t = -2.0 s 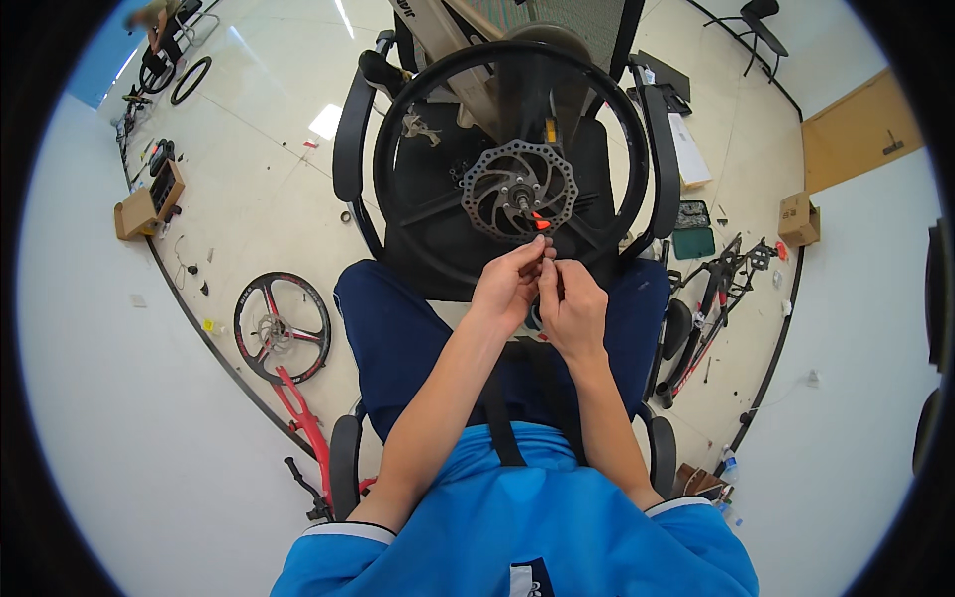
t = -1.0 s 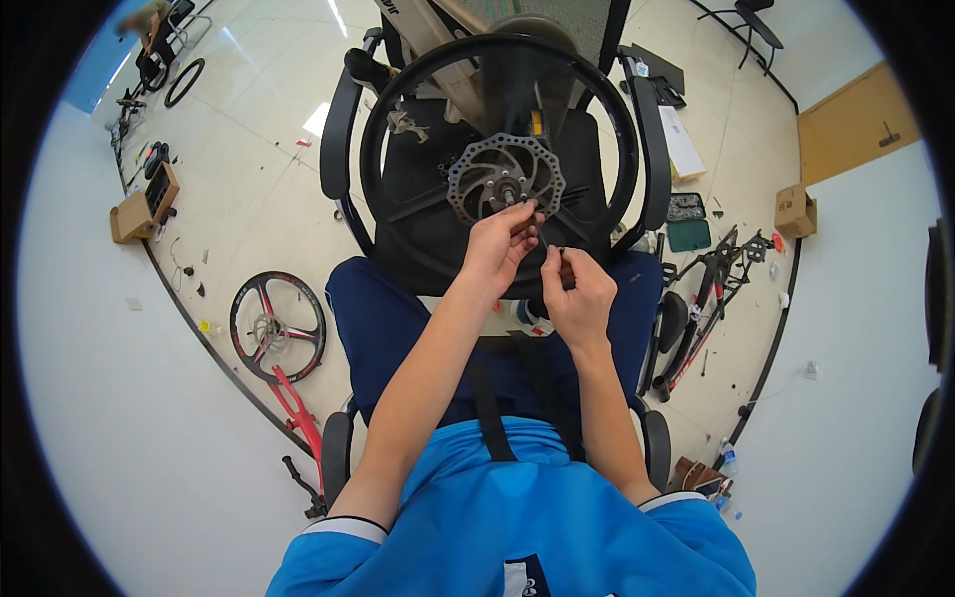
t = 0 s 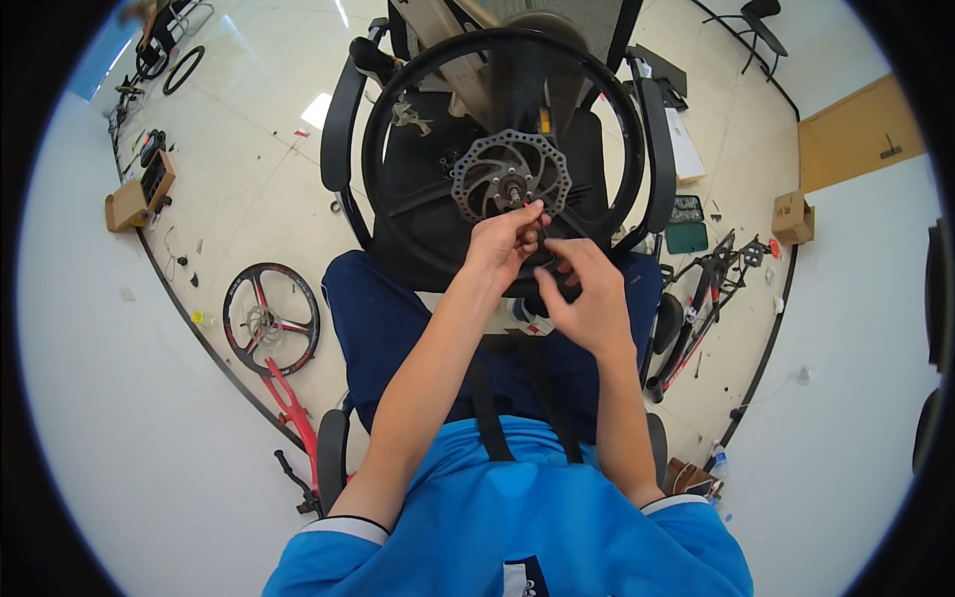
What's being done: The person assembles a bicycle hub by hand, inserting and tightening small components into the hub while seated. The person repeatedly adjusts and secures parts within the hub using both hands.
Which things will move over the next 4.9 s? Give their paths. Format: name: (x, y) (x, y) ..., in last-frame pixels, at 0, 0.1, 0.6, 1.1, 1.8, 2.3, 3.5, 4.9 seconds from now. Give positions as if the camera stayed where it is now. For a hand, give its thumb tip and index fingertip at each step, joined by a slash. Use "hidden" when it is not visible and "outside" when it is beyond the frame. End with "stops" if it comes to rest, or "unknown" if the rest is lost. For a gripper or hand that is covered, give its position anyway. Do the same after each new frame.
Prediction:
black L-shaped hex key: (543, 234) (544, 234) (537, 243) (541, 232) (543, 214) (548, 224) (518, 205) (519, 204)
left hand: (537, 201)/(537, 209) (537, 200)/(537, 209) (538, 196)/(540, 208) (533, 182)/(539, 192) (529, 189)/(544, 197) (534, 202)/(549, 210) (512, 178)/(517, 183) (513, 166)/(505, 189)
right hand: (547, 263)/(550, 249) (547, 270)/(549, 248) (539, 265)/(542, 249) (546, 246)/(547, 230) (564, 214)/(549, 230) (554, 233)/(550, 227) (527, 228)/(528, 212) (524, 204)/(519, 188)

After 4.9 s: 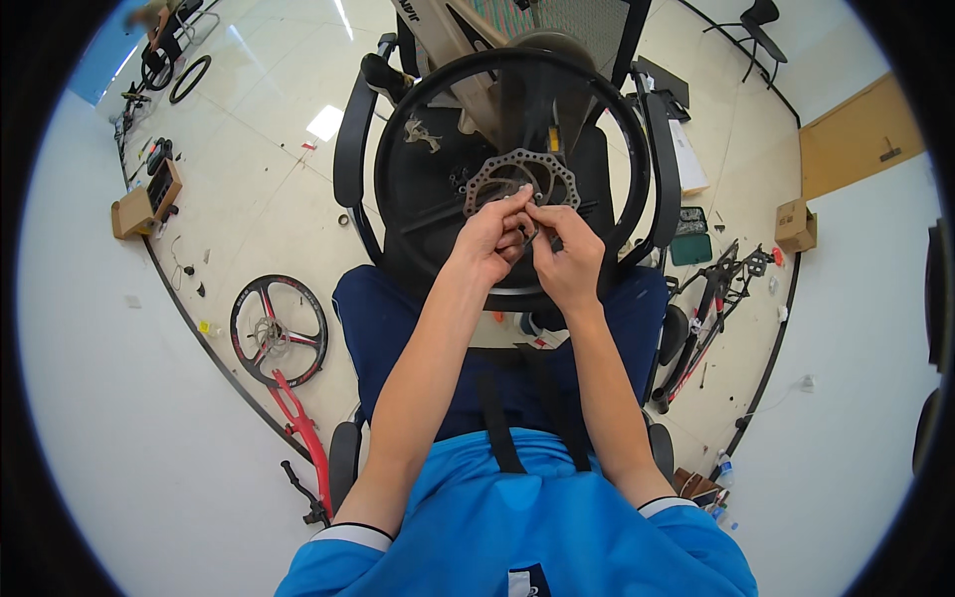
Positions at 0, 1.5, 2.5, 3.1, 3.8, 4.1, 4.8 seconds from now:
black L-shaped hex key: (530, 224) (504, 251) (509, 242) (513, 234) (511, 258) (513, 253) (512, 249)
left hand: (524, 186)/(516, 209) (501, 281)/(510, 263) (500, 255)/(505, 236) (509, 241)/(513, 223) (515, 281)/(520, 267) stops
right hand: (535, 224)/(531, 208) (499, 249)/(509, 243) (506, 236)/(516, 235) (512, 233)/(514, 224) (503, 261)/(510, 251) stops

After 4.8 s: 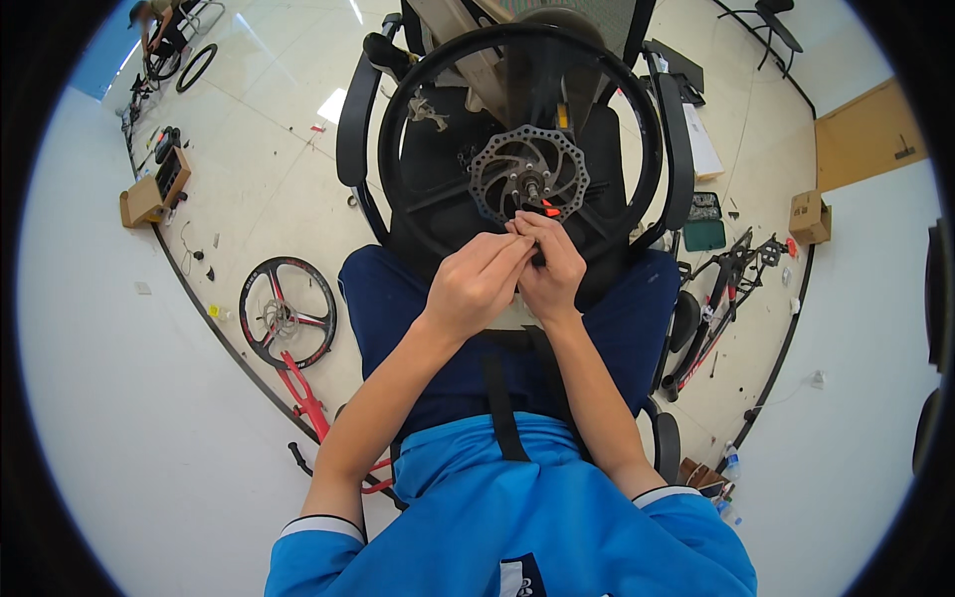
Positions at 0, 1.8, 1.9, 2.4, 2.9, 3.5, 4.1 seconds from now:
black L-shaped hex key: (519, 227) (502, 213) (502, 211) (506, 217) (518, 216) (511, 220) (518, 275)
left hand: (523, 254)/(527, 239) (503, 215)/(506, 211) (502, 211)/(506, 208) (506, 235)/(507, 222) (505, 253)/(529, 226) (493, 258)/(504, 249) (502, 287)/(513, 277)
right hand: (513, 233)/(520, 222) (502, 218)/(513, 203) (500, 217)/(513, 201) (491, 218)/(506, 219) (500, 215)/(517, 214) (498, 219)/(513, 221) (519, 286)/(523, 278)

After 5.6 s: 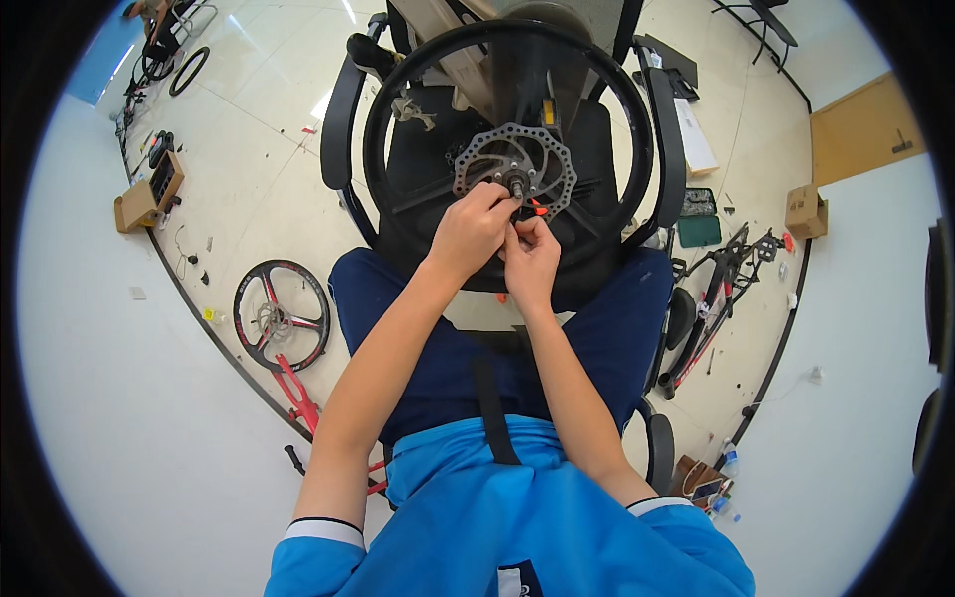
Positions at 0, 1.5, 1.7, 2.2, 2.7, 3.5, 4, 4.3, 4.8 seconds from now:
black L-shaped hex key: (512, 218) (472, 235) (470, 232) (484, 225) (495, 216) (485, 194) (479, 209) (486, 238) (531, 242)
left hand: (509, 211)/(514, 202) (448, 235)/(445, 233) (448, 230)/(451, 249) (434, 233)/(459, 236) (441, 202)/(453, 214) (467, 184)/(452, 194) (447, 196)/(452, 202) (463, 226)/(462, 230) (519, 236)/(518, 243)
right hand: (506, 223)/(509, 236) (493, 209)/(481, 222) (493, 207)/(480, 221) (569, 123)/(580, 125) (517, 120)/(533, 129) (508, 121)/(532, 134) (560, 137)/(565, 147) (507, 214)/(514, 222) (541, 207)/(541, 212)

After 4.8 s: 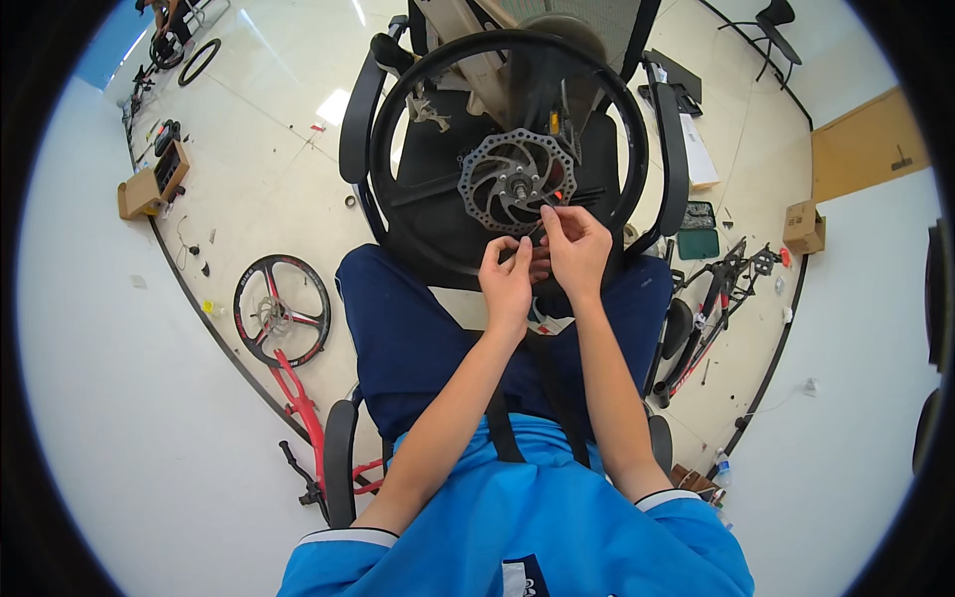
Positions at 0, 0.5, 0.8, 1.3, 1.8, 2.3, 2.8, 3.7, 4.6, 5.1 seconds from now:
black L-shaped hex key: (536, 243) (543, 223) (544, 221) (542, 212) (540, 208) (535, 213) (535, 214) (531, 212) (534, 195) (535, 184)
left hand: (525, 237)/(523, 244) (573, 245)/(570, 230) (572, 245)/(573, 230) (586, 236)/(590, 224) (600, 227)/(593, 210) (570, 241)/(565, 234) (566, 247)/(563, 246) (555, 255)/(554, 254) (545, 159)/(539, 150) (533, 165)/(530, 141)
right hand: (547, 210)/(547, 214) (542, 209)/(549, 209) (540, 208)/(547, 208) (540, 213)/(548, 213) (541, 210)/(552, 209) (531, 209)/(540, 215) (531, 204)/(538, 212) (527, 209)/(537, 212) (535, 209)/(539, 222) (531, 190)/(531, 201)

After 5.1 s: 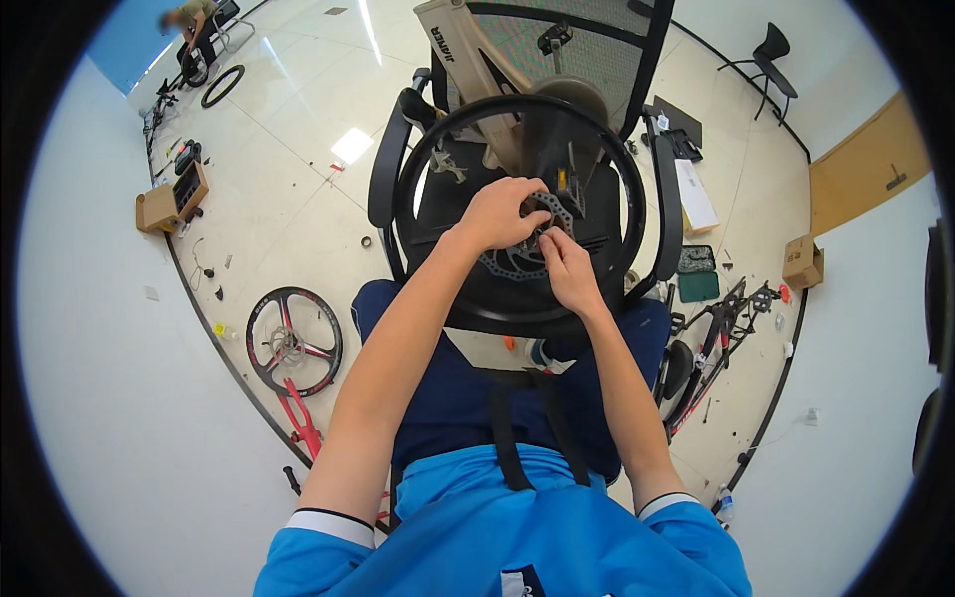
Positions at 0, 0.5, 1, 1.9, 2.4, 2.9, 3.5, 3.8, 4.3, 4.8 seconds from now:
black L-shaped hex key: (546, 233) (543, 237) (537, 243) (543, 235) (533, 247) (528, 264) (515, 262) (527, 268) (558, 250) (557, 253)
left hand: (545, 215)/(542, 194) (538, 225)/(543, 195) (538, 225)/(543, 193) (544, 197)/(541, 199) (544, 197)/(541, 198) (546, 196)/(542, 195) (548, 196)/(545, 197) (543, 196)/(541, 193) (539, 225)/(544, 196) (541, 226)/(543, 197)
right hand: (542, 238)/(542, 249) (545, 240)/(545, 243) (536, 242)/(528, 257) (543, 242)/(548, 247) (539, 239)/(526, 261) (532, 265)/(517, 281) (507, 269)/(492, 283) (524, 286)/(516, 301) (574, 267)/(575, 274) (575, 272)/(580, 277)

